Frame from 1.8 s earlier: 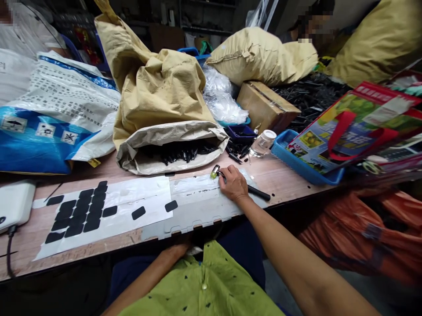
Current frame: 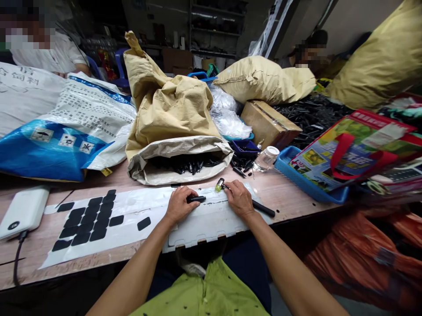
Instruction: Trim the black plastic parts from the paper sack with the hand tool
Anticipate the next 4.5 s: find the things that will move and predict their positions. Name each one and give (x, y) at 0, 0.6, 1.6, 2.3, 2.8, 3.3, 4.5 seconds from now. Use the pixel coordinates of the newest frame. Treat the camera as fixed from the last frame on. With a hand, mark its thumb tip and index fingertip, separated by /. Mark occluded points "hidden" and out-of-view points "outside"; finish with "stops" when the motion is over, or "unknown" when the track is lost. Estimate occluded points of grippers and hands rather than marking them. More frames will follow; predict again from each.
small hammer with yellow tip and black handle: (245, 198) (212, 210) (241, 200) stops
left hand: (198, 201)/(197, 197) (198, 202)/(196, 199) (197, 197)/(197, 197) (210, 247)/(203, 264) (193, 180)/(189, 178) (177, 168)/(172, 170) (199, 202)/(199, 196)
right hand: (227, 188)/(223, 184) (206, 199)/(200, 194) (224, 188)/(222, 184) stops

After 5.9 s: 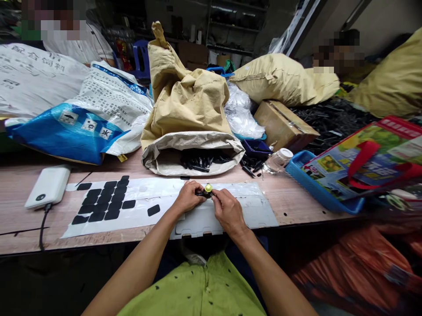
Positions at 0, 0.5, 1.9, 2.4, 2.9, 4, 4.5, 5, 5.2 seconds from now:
small hammer with yellow tip and black handle: (222, 206) (241, 203) (247, 201) (247, 202) (248, 202) (228, 206) (228, 204) (246, 204) (246, 203)
black plastic parts: hidden hidden hidden hidden (177, 171) (202, 194) stops
right hand: (215, 196)/(210, 189) (232, 189)/(227, 183) (230, 189)/(229, 183) (230, 189)/(229, 184) (230, 189)/(229, 183) (220, 194)/(215, 187) (220, 196)/(214, 188) (233, 190)/(227, 184) (231, 190)/(227, 184)

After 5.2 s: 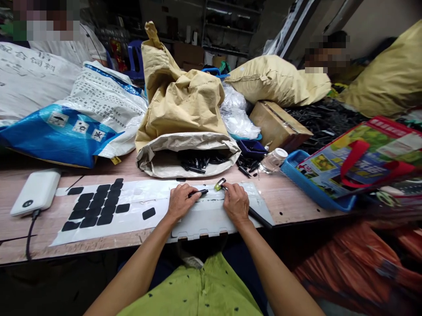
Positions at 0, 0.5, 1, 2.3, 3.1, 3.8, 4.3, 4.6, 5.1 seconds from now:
small hammer with yellow tip and black handle: (242, 204) (242, 205) (243, 205) (243, 204) (216, 209) (220, 207) (235, 204) (240, 206) (240, 206)
black plastic parts: (198, 193) (203, 204) hidden hidden hidden hidden hidden hidden hidden
left hand: (199, 193)/(199, 193) (205, 206)/(204, 210) unknown
right hand: (227, 191)/(223, 185) (227, 191)/(223, 185) (227, 191)/(223, 185) (228, 191)/(224, 185) (207, 197)/(201, 189) (209, 196)/(204, 188) (224, 190)/(220, 183) (229, 189)/(224, 181) (226, 190)/(221, 184)

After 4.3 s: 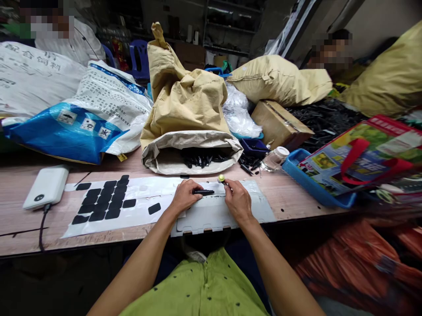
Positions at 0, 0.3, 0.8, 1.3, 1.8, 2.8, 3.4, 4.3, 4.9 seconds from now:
small hammer with yellow tip and black handle: (238, 200) (244, 202) (243, 202) (244, 202) (243, 202) (243, 202) (227, 204) (239, 199) (248, 199)
black plastic parts: (203, 192) (203, 192) (204, 192) (224, 254) hidden hidden hidden hidden hidden
left hand: (200, 195)/(203, 190) (200, 194)/(201, 191) (201, 193)/(202, 191) (218, 250)/(218, 245) (221, 245)/(218, 248) (204, 193)/(204, 190) stops
right hand: (228, 187)/(223, 180) (232, 186)/(228, 178) (229, 187)/(225, 181) (228, 187)/(226, 181) (228, 187)/(226, 181) (227, 187)/(226, 181) (218, 190)/(213, 184) (229, 186)/(224, 179) (233, 185)/(229, 180)

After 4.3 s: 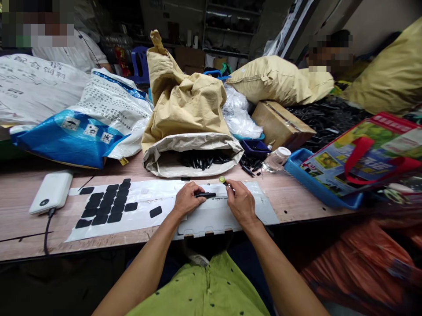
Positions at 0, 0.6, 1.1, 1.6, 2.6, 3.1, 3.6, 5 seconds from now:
small hammer with yellow tip and black handle: (240, 201) (249, 201) (250, 202) (250, 201) (250, 202) (250, 201) (231, 205) (248, 201)
black plastic parts: (205, 195) (206, 194) (217, 264) hidden hidden hidden hidden hidden
left hand: (203, 198)/(204, 194) (204, 197)/(205, 194) (216, 264)/(216, 262) unknown
right hand: (229, 188)/(225, 181) (234, 187)/(230, 182) (234, 187)/(230, 182) (234, 187)/(231, 182) (234, 187)/(231, 182) (233, 188)/(231, 182) (222, 193)/(217, 186) (233, 188)/(229, 182)

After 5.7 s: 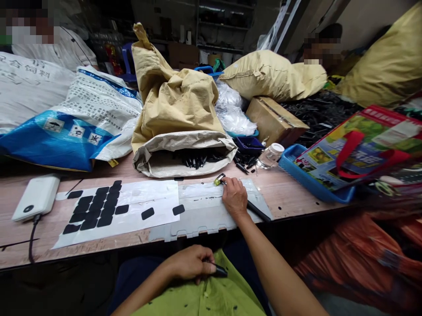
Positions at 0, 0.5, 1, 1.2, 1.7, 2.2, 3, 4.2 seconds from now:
small hammer with yellow tip and black handle: (242, 198) (241, 200) (242, 199) (242, 199) (242, 199) (241, 199) (216, 208) (238, 200)
black plastic parts: hidden hidden hidden hidden (185, 164) (195, 194) stops
left hand: (217, 269)/(212, 269) (220, 257)/(217, 256) (186, 159)/(184, 161) (187, 161)/(184, 163) (186, 168)/(184, 165) (196, 197)/(195, 192) (195, 197)/(195, 194) (194, 189)/(194, 194)
right hand: (226, 185)/(223, 180) (226, 185)/(223, 180) (226, 185)/(223, 180) (226, 185)/(223, 180) (226, 185)/(223, 180) (225, 185)/(223, 180) (204, 196)/(198, 189) (220, 187)/(218, 182)

